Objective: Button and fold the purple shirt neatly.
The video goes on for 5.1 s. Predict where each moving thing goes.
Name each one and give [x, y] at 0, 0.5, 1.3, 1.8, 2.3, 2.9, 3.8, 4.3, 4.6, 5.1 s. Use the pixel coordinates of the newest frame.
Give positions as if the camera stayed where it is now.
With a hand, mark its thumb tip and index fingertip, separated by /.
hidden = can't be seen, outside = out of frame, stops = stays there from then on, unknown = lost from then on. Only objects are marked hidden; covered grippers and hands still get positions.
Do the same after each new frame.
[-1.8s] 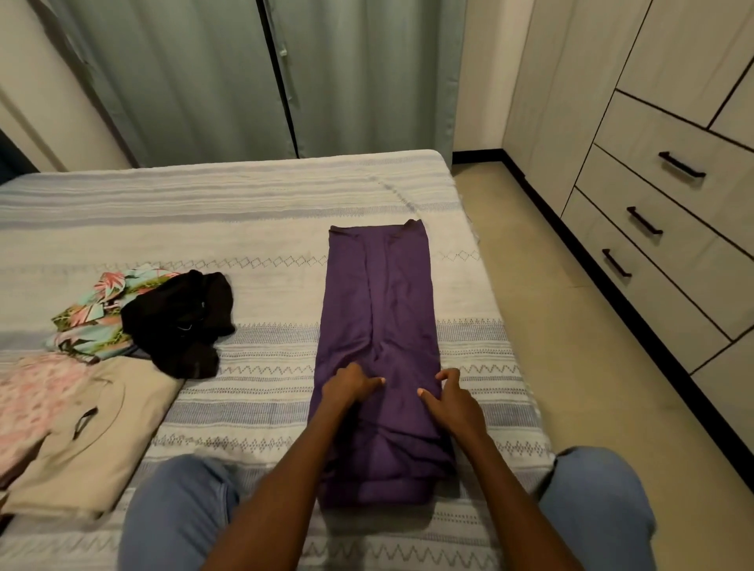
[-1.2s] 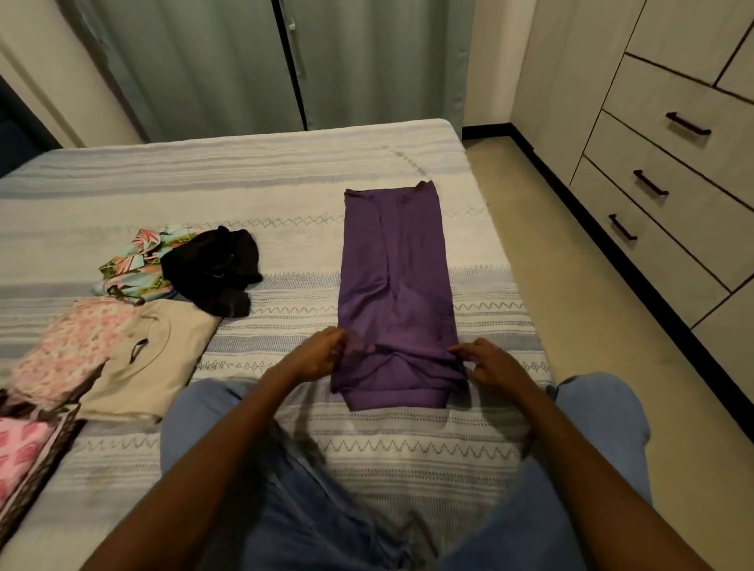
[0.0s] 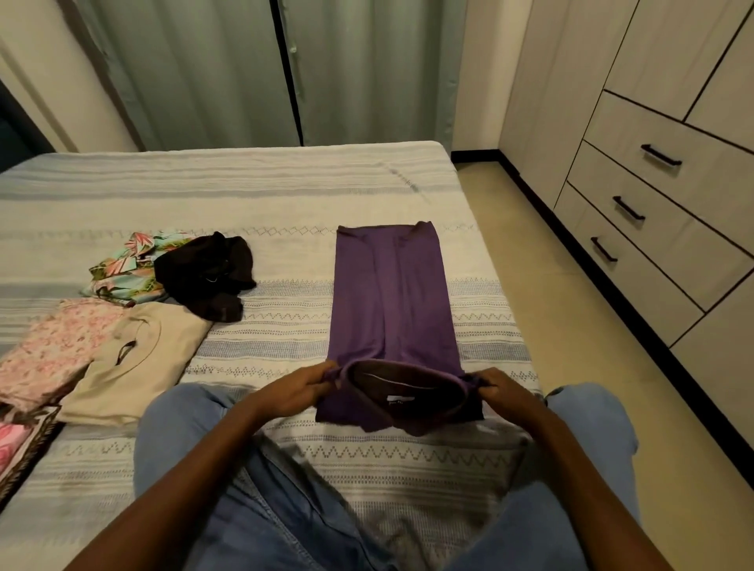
purple button-up shirt: [395, 330] [392, 309] [388, 282] [386, 272] [389, 267] [396, 240] [390, 318] [391, 348] [391, 348] [393, 354]
left hand: [341, 383]/[346, 379] [335, 290]/[340, 290] [347, 217]/[344, 219] [359, 239]/[354, 238] [347, 318]/[344, 305] [328, 216]/[335, 216] [329, 244]/[334, 257] [329, 363]/[348, 362] [348, 338]/[346, 342] [381, 351]/[370, 330]
right hand: [466, 387]/[464, 396] [449, 302]/[432, 298] [424, 227]/[423, 223] [404, 243]/[411, 236] [438, 325]/[431, 300] [464, 217]/[456, 212] [441, 247]/[434, 250] [459, 361]/[444, 360] [440, 336]/[432, 331] [388, 357]/[396, 340]

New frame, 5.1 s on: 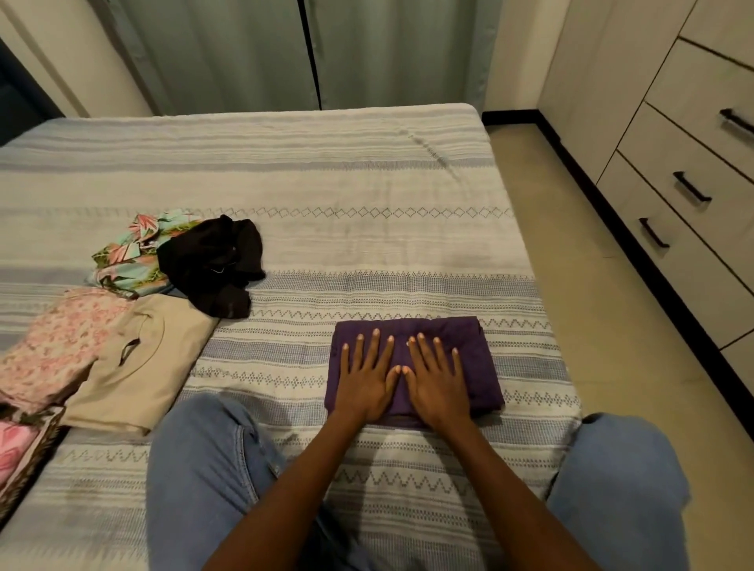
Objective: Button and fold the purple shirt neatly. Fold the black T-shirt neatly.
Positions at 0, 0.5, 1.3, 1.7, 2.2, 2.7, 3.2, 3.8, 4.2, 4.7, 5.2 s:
purple button-up shirt: [412, 365] [407, 367] [243, 304] [115, 223] [131, 240] [131, 249] stops
black T-shirt: [212, 263] [212, 263] [212, 263] [212, 263] [212, 263] [212, 274] [314, 285] [396, 303] [398, 361] [381, 366] [387, 370]
left hand: [399, 367]/[388, 338] [380, 344]/[373, 318] [203, 291]/[204, 281] [46, 217]/[49, 210] [144, 283]/[140, 268] [159, 284]/[165, 269] [283, 252]/[293, 245] [366, 235]/[379, 244] [354, 262]/[358, 285] [305, 297]/[308, 309] [374, 308]/[366, 268]
right hand: [406, 370]/[416, 348] [412, 339]/[413, 299] [262, 258]/[258, 252] [112, 180]/[109, 175] [179, 242]/[169, 233] [218, 259]/[220, 259] [303, 222]/[299, 228] [442, 230]/[426, 242] [428, 269]/[431, 277] [385, 329]/[392, 332] [388, 315]/[385, 302]

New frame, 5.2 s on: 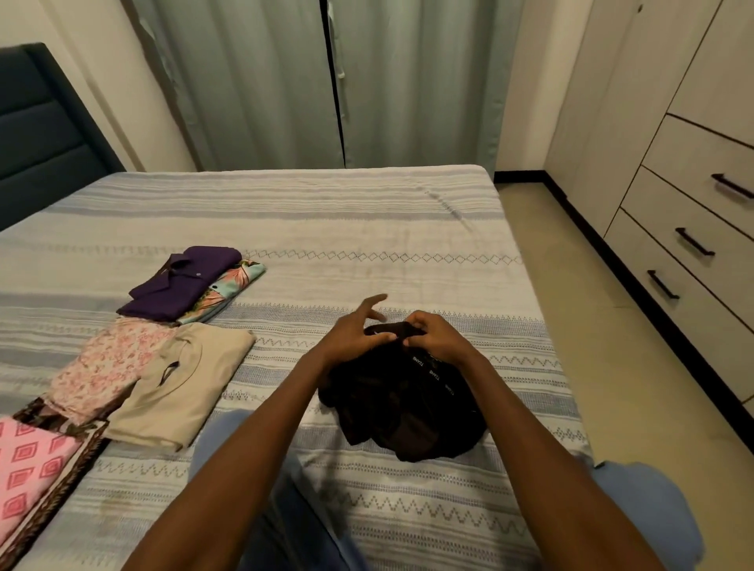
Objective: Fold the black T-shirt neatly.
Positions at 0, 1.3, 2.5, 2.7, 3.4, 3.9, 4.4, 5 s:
black T-shirt: [404, 398] [398, 380] [429, 405] [417, 391] [413, 277] [409, 189] [403, 149] [431, 209]
left hand: [394, 337]/[388, 302] [369, 260]/[358, 265] [443, 281]/[451, 280] [407, 250]/[413, 247] [342, 142]/[323, 151] [312, 50]/[318, 61] outside [311, 89]/[315, 97]
right hand: [406, 345]/[403, 333] [469, 286]/[451, 277] [473, 315]/[469, 292] [481, 317]/[479, 310] [483, 167]/[507, 164] outside outside [513, 95]/[525, 103]

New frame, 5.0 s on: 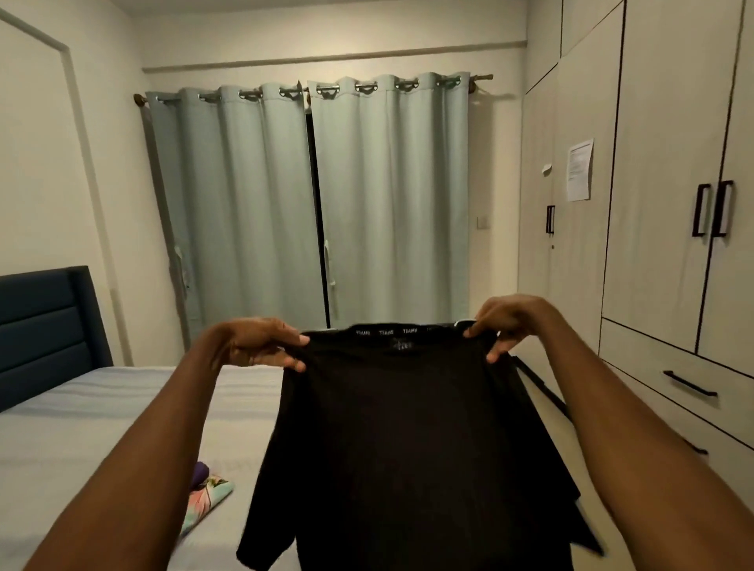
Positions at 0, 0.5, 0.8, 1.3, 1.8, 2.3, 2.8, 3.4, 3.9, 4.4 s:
black T-shirt: [412, 459] [398, 335] [396, 310] [405, 481] outside outside outside outside outside outside
left hand: [306, 343]/[309, 351] [332, 266]/[334, 271] [334, 287]/[336, 289] [331, 553]/[334, 545] outside outside outside outside outside outside
right hand: [471, 342]/[482, 346] [453, 255]/[448, 253] [460, 271]/[455, 269] [491, 541]/[483, 523] outside outside outside outside outside outside

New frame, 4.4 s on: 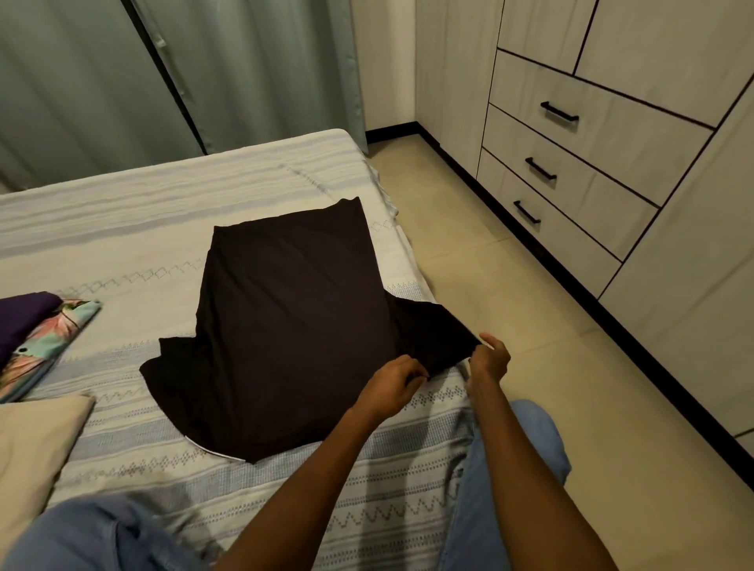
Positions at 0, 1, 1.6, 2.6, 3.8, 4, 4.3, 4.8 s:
black T-shirt: [297, 332] [310, 327] [295, 337] [300, 333] [306, 320] [316, 320] stops
left hand: [421, 375]/[425, 374] [161, 373]/[136, 398] [102, 437]/[107, 427] [115, 437]/[112, 437] [251, 395]/[246, 391] [296, 408]/[305, 395] [242, 436]/[254, 400] [215, 450]/[222, 441]
right hand: [479, 358]/[476, 339] [190, 451]/[206, 424] [170, 457]/[170, 448] [159, 377]/[149, 379] [284, 330]/[265, 332] [300, 321]/[300, 331] [301, 361]/[328, 326] [331, 367]/[306, 376]

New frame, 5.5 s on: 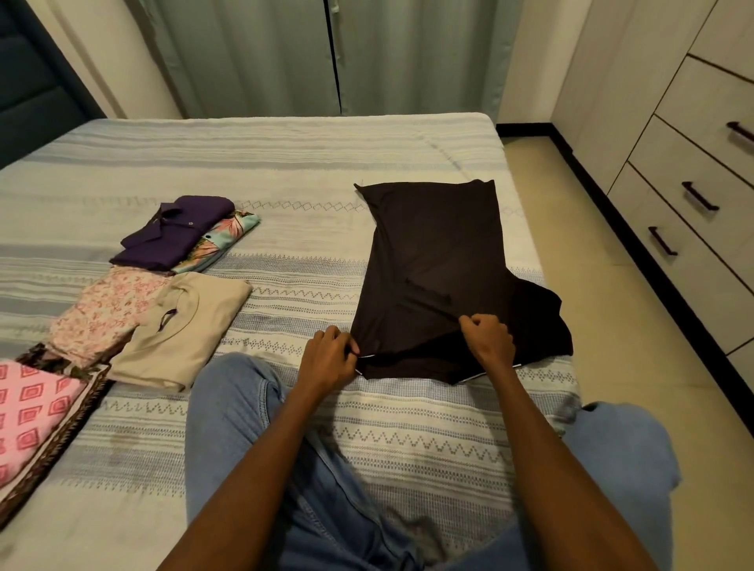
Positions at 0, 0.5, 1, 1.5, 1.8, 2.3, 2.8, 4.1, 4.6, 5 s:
black T-shirt: [438, 284] [439, 283] [440, 281] [442, 286] [442, 286] [442, 248] [435, 231] [434, 251] stops
left hand: [351, 355]/[353, 353] [351, 362]/[364, 358] [369, 345]/[377, 331] [369, 294]/[378, 287] [360, 227]/[365, 227] [371, 191]/[357, 194] [368, 166]/[372, 174] [381, 212]/[370, 212] [408, 213]/[390, 215] [398, 206]/[399, 218]
right hand: [462, 320]/[468, 338] [458, 334]/[471, 338] [449, 306]/[444, 292] [433, 279]/[432, 277] [416, 232]/[413, 229] [395, 199]/[396, 193] [381, 170]/[388, 189] [394, 192]/[407, 196] [401, 181]/[409, 190] [411, 182]/[418, 180]

